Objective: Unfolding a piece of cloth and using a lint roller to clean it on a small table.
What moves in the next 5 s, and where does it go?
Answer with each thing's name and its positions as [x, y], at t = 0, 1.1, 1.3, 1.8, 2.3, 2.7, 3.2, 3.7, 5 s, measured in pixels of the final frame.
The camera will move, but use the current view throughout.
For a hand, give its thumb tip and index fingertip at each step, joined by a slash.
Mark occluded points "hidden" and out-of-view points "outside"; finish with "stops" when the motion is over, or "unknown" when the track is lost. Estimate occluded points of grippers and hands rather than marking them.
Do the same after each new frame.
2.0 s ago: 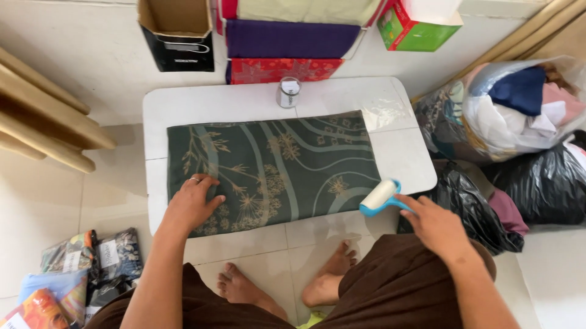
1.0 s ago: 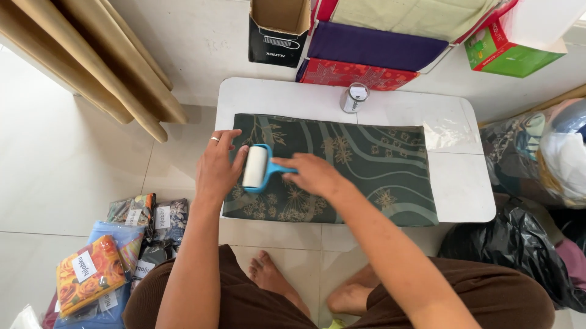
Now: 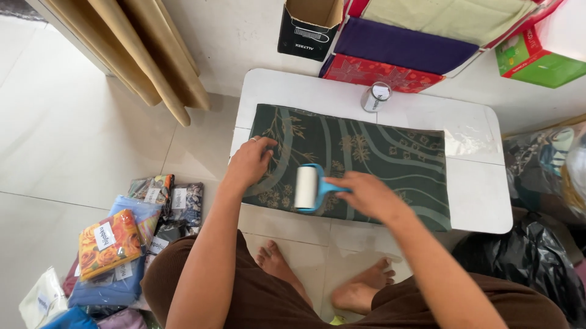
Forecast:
blue lint roller: [311, 187] [456, 218] [466, 217] [432, 150] [437, 193] [428, 195] [290, 149] [313, 138] [277, 128]
left hand: [268, 153]/[274, 145] [276, 170]/[273, 154] [276, 172]/[273, 156] [278, 174]/[277, 160] [279, 174]/[278, 161] [277, 176]/[277, 162] [249, 134]/[257, 127] [284, 199]/[279, 194] [280, 196]/[274, 196]
right hand: [339, 196]/[325, 183] [495, 240]/[479, 219] [497, 238]/[488, 217] [434, 168]/[445, 158] [448, 215]/[453, 201] [459, 208]/[447, 193] [318, 154]/[303, 141] [343, 140]/[326, 129] [306, 133]/[291, 119]

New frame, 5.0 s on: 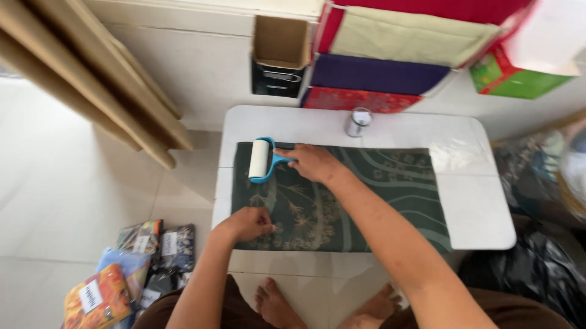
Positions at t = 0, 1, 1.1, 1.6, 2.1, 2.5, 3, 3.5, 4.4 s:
blue lint roller: [263, 160] [440, 236] [443, 247] [434, 162] [438, 250] [392, 231] [239, 217] [365, 215] [254, 178]
left hand: [271, 230]/[266, 229] [269, 227]/[264, 225] [269, 227]/[264, 225] [269, 229]/[262, 225] [272, 229]/[263, 225] [262, 209]/[254, 208] [228, 174]/[229, 170] [265, 211]/[267, 206] [272, 231]/[267, 228]
right hand: [292, 163]/[276, 150] [447, 262]/[453, 243] [453, 273]/[456, 254] [437, 182]/[445, 172] [469, 277]/[458, 254] [426, 241]/[406, 225] [271, 221]/[253, 208] [395, 227]/[385, 211] [284, 175]/[264, 167]

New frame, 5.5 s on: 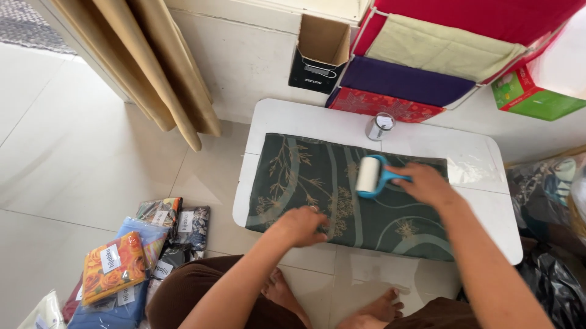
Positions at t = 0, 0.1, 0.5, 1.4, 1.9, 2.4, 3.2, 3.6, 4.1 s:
blue lint roller: [373, 175] [337, 165] [277, 151] [448, 198] [449, 272] [358, 4] [332, 47] stops
dark green patterned cloth: [350, 193] [350, 193] [350, 193] [350, 193] [350, 193] [350, 193] [350, 193] [361, 198] [361, 202]
left hand: [322, 237]/[321, 226] [323, 242]/[322, 230] [322, 242]/[322, 231] [317, 241]/[318, 231] [316, 241]/[319, 230] [319, 245]/[321, 237] [275, 234]/[289, 216] [275, 225]/[278, 224] [261, 217]/[265, 212]
right hand: [397, 182]/[386, 170] [361, 171]/[350, 159] [299, 155]/[288, 143] [463, 220]/[463, 204] [475, 277]/[475, 271] [375, 53]/[383, 20] [401, 264]/[406, 233] [441, 257]/[433, 249] [460, 236]/[450, 231]

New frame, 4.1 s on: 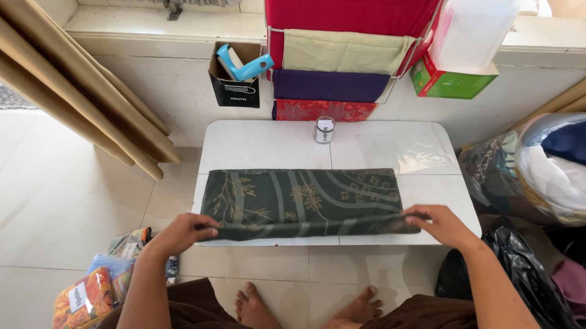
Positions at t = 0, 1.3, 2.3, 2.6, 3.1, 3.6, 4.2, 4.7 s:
blue lint roller: [240, 66] [240, 66] [240, 66] [240, 66] [223, 60] [221, 8] [350, 198] [368, 181]
dark green patterned cloth: [305, 204] [298, 194] stops
left hand: [214, 234]/[220, 229] [245, 218]/[232, 181] [227, 221]/[223, 213] [257, 216]/[253, 199] [268, 230]/[264, 213] [270, 217]/[263, 206] [241, 224]/[249, 194] [245, 216]/[246, 185]
right hand: [410, 221]/[402, 217] [375, 206]/[382, 177] [400, 210]/[408, 189] [360, 163]/[368, 135] [248, 59]/[225, 36] [259, 24]/outside [370, 201]/[366, 190] [390, 185]/[388, 174]

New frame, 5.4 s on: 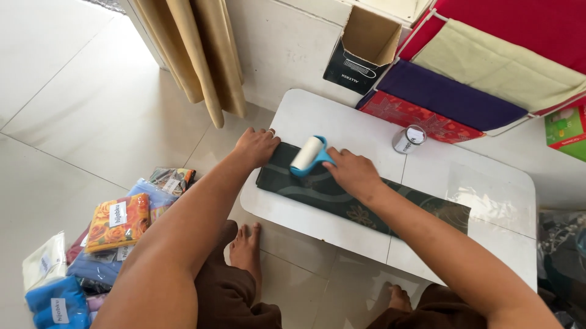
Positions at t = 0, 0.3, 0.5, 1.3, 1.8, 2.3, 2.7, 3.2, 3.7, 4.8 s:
blue lint roller: [309, 155] [300, 153] [329, 187] [301, 173] [404, 212] [476, 234] [393, 209] [282, 167] [301, 172] [438, 236]
left hand: [268, 146]/[277, 140] [265, 145]/[271, 142] [265, 146]/[273, 137] [279, 163]/[292, 152] [295, 193]/[299, 168] [298, 184]/[299, 163] [291, 167]/[297, 159] [263, 139]/[272, 136] [280, 154]/[287, 149] [285, 161]/[291, 154]
right hand: [328, 164]/[331, 153] [323, 164]/[324, 150] [348, 189]/[347, 177] [321, 185]/[321, 172] [430, 227]/[429, 213] [508, 249]/[504, 234] [418, 223]/[418, 211] [303, 178]/[302, 166] [323, 183]/[323, 171] [471, 248]/[466, 235]

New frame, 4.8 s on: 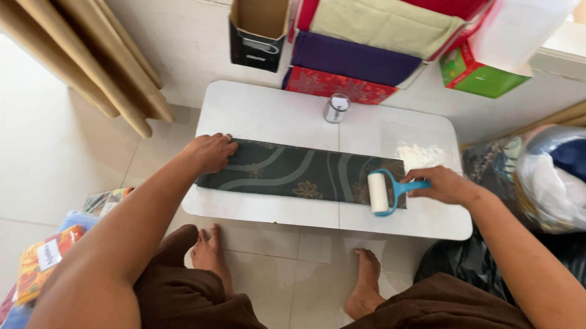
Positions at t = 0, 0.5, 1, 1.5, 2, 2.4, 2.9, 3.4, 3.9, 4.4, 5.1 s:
blue lint roller: [384, 192] [273, 182] [212, 180] [318, 178] [412, 193] [386, 168] [389, 169] [305, 152] [221, 134] [220, 169] [390, 192]
left hand: [225, 158]/[230, 150] [226, 150]/[232, 150] [216, 149]/[230, 140] [227, 164]/[232, 154] [224, 167]/[230, 155] [224, 168]/[227, 156] [224, 166]/[227, 155] [213, 164]/[219, 154] [190, 155]/[191, 146] [184, 150]/[184, 143] [223, 170]/[219, 157]
right hand: [411, 196]/[406, 185] [294, 188]/[292, 178] [237, 180]/[233, 169] [341, 187]/[339, 175] [439, 207]/[436, 194] [405, 182]/[408, 173] [412, 174]/[408, 163] [326, 155]/[320, 143] [240, 139]/[239, 126] [242, 171]/[239, 158] [416, 200]/[409, 186]

